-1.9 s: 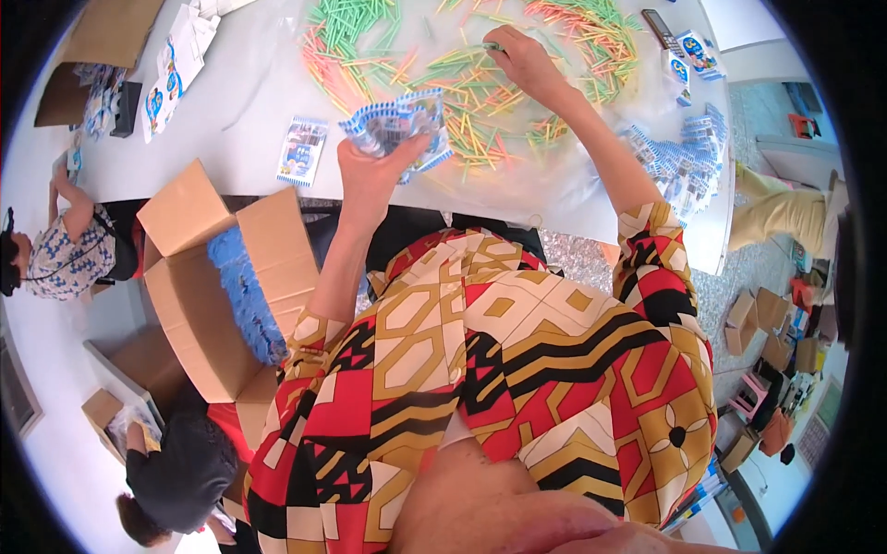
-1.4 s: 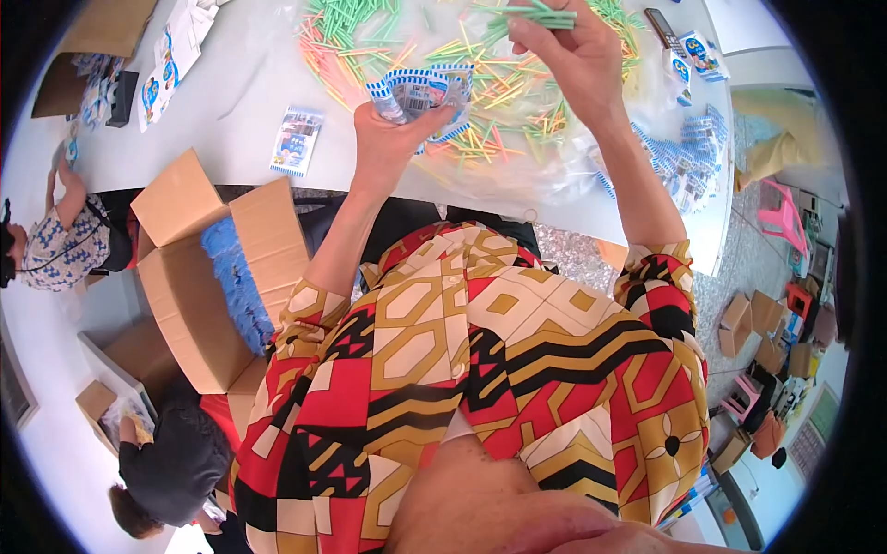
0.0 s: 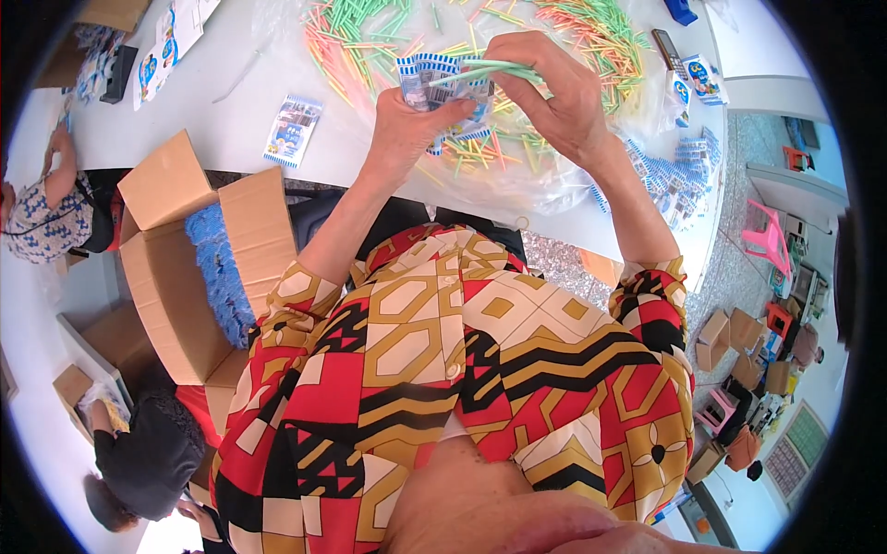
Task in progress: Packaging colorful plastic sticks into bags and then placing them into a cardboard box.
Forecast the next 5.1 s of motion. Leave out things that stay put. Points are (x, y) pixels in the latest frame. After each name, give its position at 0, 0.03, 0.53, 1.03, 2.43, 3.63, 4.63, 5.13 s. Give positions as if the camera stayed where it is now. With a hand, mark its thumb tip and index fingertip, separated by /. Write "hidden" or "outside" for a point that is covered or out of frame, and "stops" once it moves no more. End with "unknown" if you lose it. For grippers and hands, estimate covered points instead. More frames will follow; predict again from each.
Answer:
stack of blue-and-white plastic bags: (435, 83) (435, 83) (441, 88) (433, 84) (432, 105) (449, 106) (448, 108) (462, 121)
blue-and-white plastic bag: (457, 83) (457, 83) (466, 86) (459, 80) (467, 97) (481, 101) (488, 106) (505, 126)
bunch of green plastic sticks: (491, 69) (491, 67) (493, 53) (476, 72) (473, 111) hidden hidden hidden
few green and yellow plastic sticks: hidden hidden hidden hidden (534, 24) (576, 55) (494, 110) hidden
left hand: (467, 110)/(460, 90) (467, 109)/(461, 89) (467, 109)/(466, 97) (463, 104)/(462, 90) (460, 121)/(456, 101) (464, 117)/(458, 106) (478, 127)/(475, 108) (482, 142)/(480, 126)
right hand: (498, 73)/(491, 55) (498, 73)/(491, 54) (485, 56)/(478, 47) (488, 34)/(460, 34) (530, 32)/(529, 24) (547, 62)/(547, 47) (543, 58)/(530, 26) (523, 95)/(505, 69)

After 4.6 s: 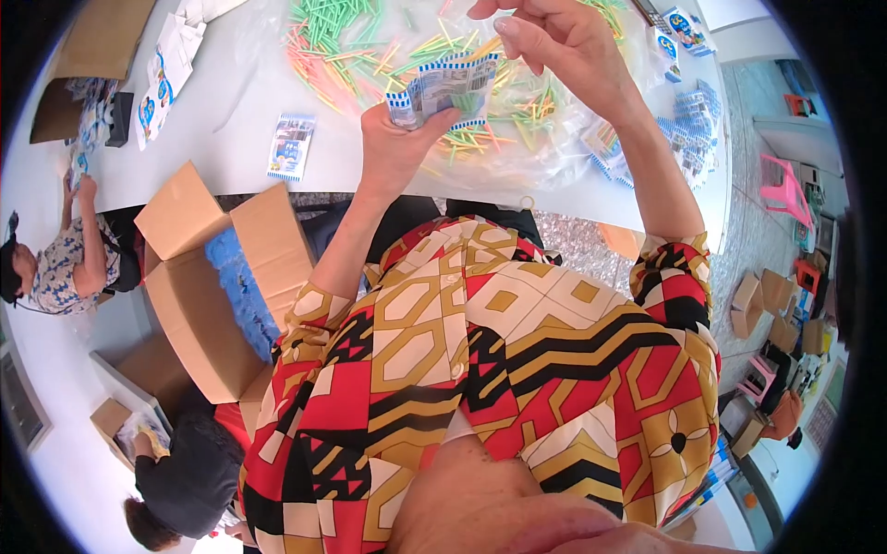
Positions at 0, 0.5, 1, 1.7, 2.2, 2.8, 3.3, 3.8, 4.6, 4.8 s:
stack of blue-and-white plastic bags: (421, 101) (439, 111) (446, 116) (441, 112) (446, 105) (429, 125) (406, 120) (386, 115) (378, 115) (370, 106)
blue-and-white plastic bag: (456, 90) (473, 105) (492, 112) (612, 101) stops
left hand: (454, 114)/(448, 96) (462, 128)/(458, 113) (470, 139)/(465, 122) (453, 101)/(463, 104) (472, 120)/(467, 103) (440, 125)/(440, 103) (425, 125)/(422, 106) (417, 120)/(408, 106) (409, 124)/(402, 109) (403, 113)/(396, 105)
right hand: (496, 32)/(478, 4) (484, 71)/(459, 49) (517, 102)/(506, 87) (635, 98)/(640, 94) (498, 100)/(496, 83) (454, 96)/(446, 89) (437, 98)/(435, 92) (432, 89)/(410, 58) (419, 89)/(407, 78) (413, 82)/(399, 73)

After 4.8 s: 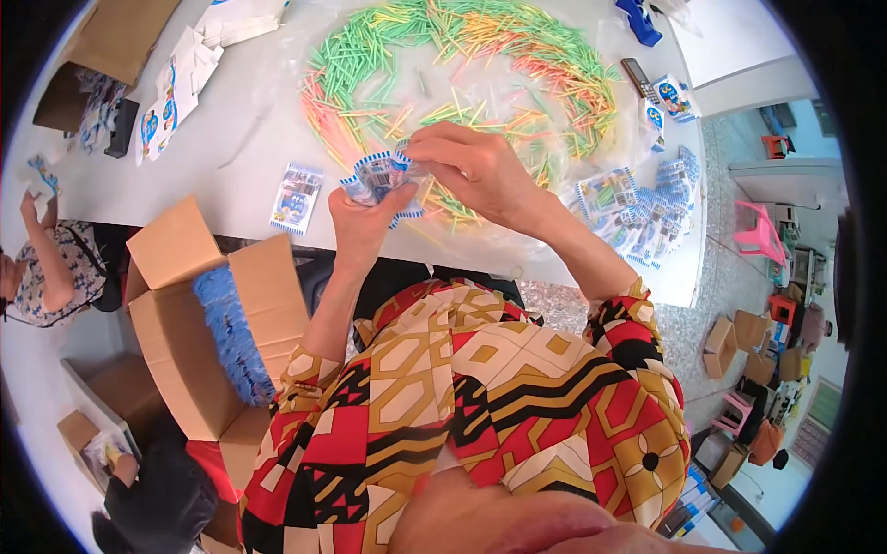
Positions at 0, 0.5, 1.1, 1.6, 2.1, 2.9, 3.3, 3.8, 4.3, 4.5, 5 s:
stack of blue-and-white plastic bags: (380, 180) (389, 172) (393, 183) (406, 183) (408, 184) (434, 164) (437, 166) (441, 166) stops
bunch of green, yellow and pink plastic sticks: hidden hidden hidden hidden (518, 63) (549, 104) (526, 127) (519, 128) (527, 113) (538, 109) (558, 109)
left hand: (408, 189)/(401, 180) (412, 182)/(406, 170) (415, 193)/(409, 176) (424, 196)/(415, 179) (433, 193)/(427, 177) (458, 178)/(453, 166) (459, 180)/(455, 166) (461, 179)/(457, 167) (464, 178)/(460, 164) (469, 179)/(465, 164) (471, 178)/(467, 164)
right hand: (424, 164)/(412, 154) (457, 64)/(448, 63) (454, 23)/(462, 20) (467, 27)/(471, 24) (505, 63)/(513, 65) (531, 112)/(528, 106) (516, 144)/(508, 129) (507, 144)/(496, 131) (506, 104)/(506, 105) (520, 101)/(516, 101) (519, 98)/(519, 93)

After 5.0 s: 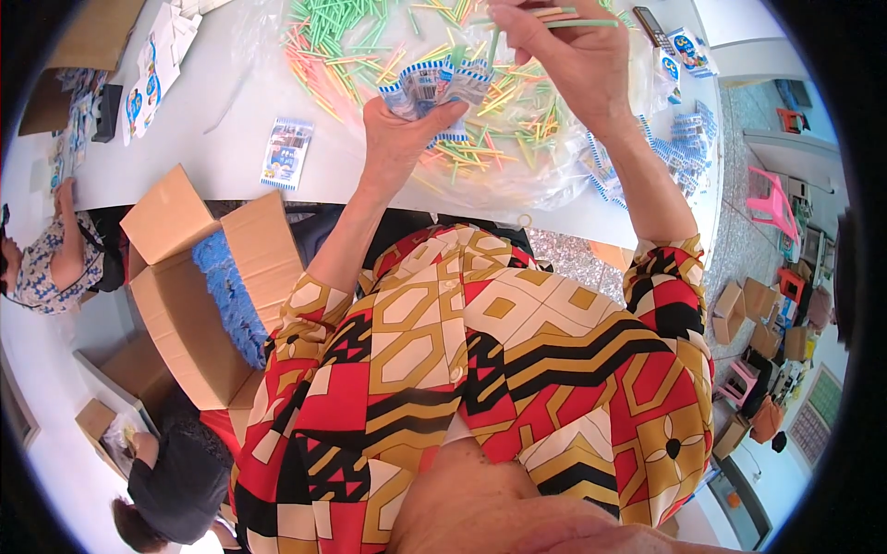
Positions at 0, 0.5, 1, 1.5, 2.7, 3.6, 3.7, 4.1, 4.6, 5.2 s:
stack of blue-and-white plastic bags: (428, 91) (425, 94) (427, 96) (424, 95) (408, 108) (387, 118) (390, 115) (404, 108) stops
blue-and-white plastic bag: (463, 83) (461, 88) (463, 88) (458, 83) (435, 90) (415, 91) (422, 91) (435, 91) (439, 93) (445, 94)
bunch of green, yellow and pink plastic sticks: (543, 21) (509, 43) (484, 61) (463, 77) (438, 102) (414, 105) (420, 105) (429, 105) (433, 107) hidden
few green and yellow plastic sticks: hidden hidden hidden hidden hidden hidden (472, 3) (503, 7) (485, 33) (481, 41)
left hand: (456, 106)/(452, 93) (455, 107)/(451, 94) (458, 111)/(453, 95) (457, 109)/(451, 91) (439, 118)/(432, 101) (420, 119)/(412, 100) (424, 120)/(417, 99) (429, 118)/(423, 102) (434, 120)/(430, 104) (438, 124)/(434, 105)
right hand: (499, 10)/(499, 7) (488, 18)/(482, 40) outside/(443, 14) (448, 25)/(426, 5) (506, 60)/(496, 53) (466, 16)/(464, 12) (478, 11)/(476, 9) outside (502, 58)/(492, 46) (483, 46)/(471, 35)

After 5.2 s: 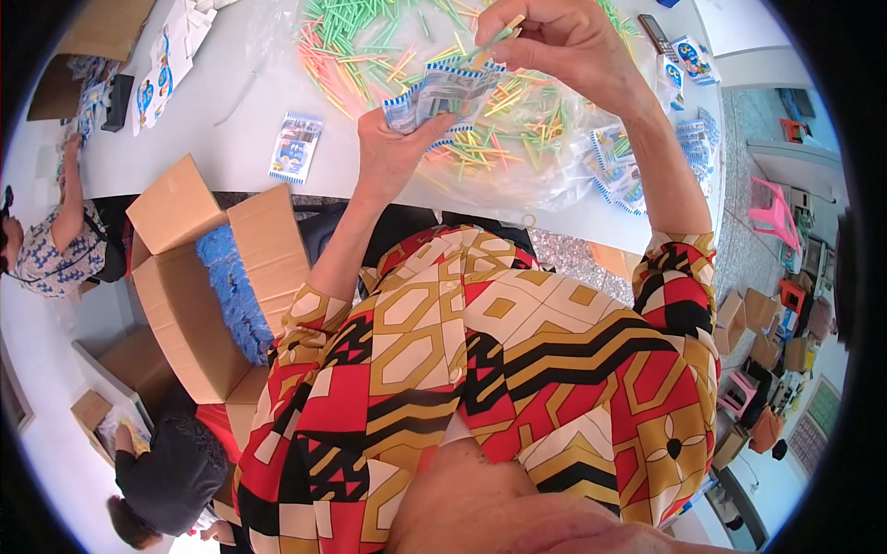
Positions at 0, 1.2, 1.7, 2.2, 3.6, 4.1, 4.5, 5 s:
stack of blue-and-white plastic bags: (421, 107) (418, 109) (433, 115) (442, 162) (477, 170) (473, 168) (493, 162) (516, 154)
blue-and-white plastic bag: (457, 91) (457, 90) (472, 97) (496, 159) (590, 147) (591, 159) (611, 172) (635, 162)
blue-and-white plastic bag: hidden hidden hidden hidden (499, 164) (497, 164) (517, 159) (559, 150)
left hand: (450, 122)/(446, 102) (454, 123)/(450, 102) (465, 132)/(460, 110) (459, 180)/(462, 162) (485, 188)/(484, 167) (481, 188)/(481, 167) (501, 182)/(503, 160) (530, 175)/(531, 153)
right hand: (497, 44)/(486, 33) (501, 58)/(479, 29) (533, 65)/(518, 45) (520, 154)/(519, 145) (603, 131)/(610, 129) (576, 156)/(582, 140) (595, 169)/(601, 155) (581, 174)/(580, 145)

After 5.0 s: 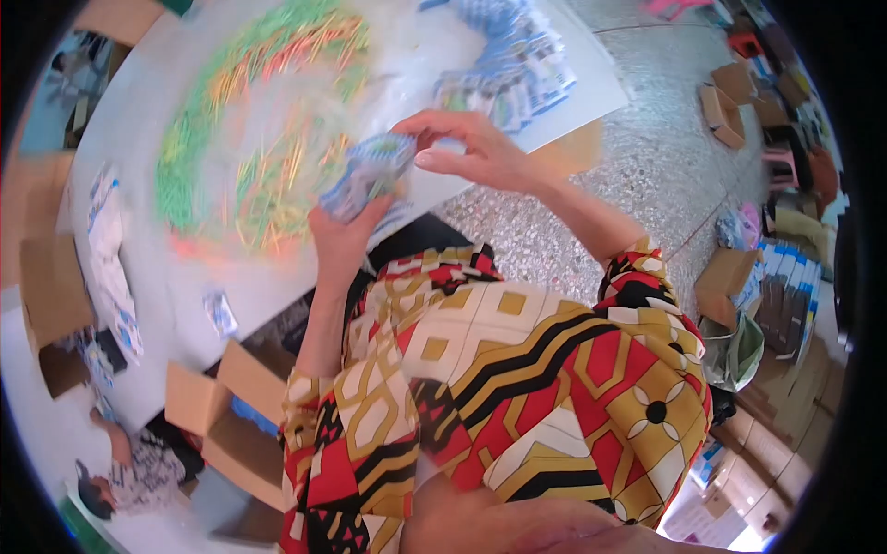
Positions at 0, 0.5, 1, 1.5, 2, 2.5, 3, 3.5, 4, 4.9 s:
stack of blue-and-white plastic bags: (360, 188) (348, 195) (326, 202) (318, 205) (285, 257) (268, 258) (279, 264) (284, 258) (262, 249) (261, 260)
blue-and-white plastic bag: (377, 163) (402, 128) (462, 81) (441, 106) (441, 106) (441, 106) (441, 106) (441, 106) hidden hidden
left hand: (386, 195)/(375, 174) (364, 188)/(367, 176) (323, 190)/(334, 181) (332, 203)/(328, 191) (295, 254)/(291, 236) (295, 256)/(283, 243) (312, 250)/(298, 239) (307, 247)/(297, 237) (283, 250)/(258, 233) (276, 258)/(246, 236)
right hand: (420, 160)/(399, 133) (432, 115)/(424, 110) (473, 73)/(472, 56) (345, 182)/(340, 171) (288, 212)/(283, 203) (282, 243)/(251, 228) (304, 248)/(285, 245) (296, 230)/(279, 237) (241, 95)/(231, 91) (221, 14)/(224, 9)

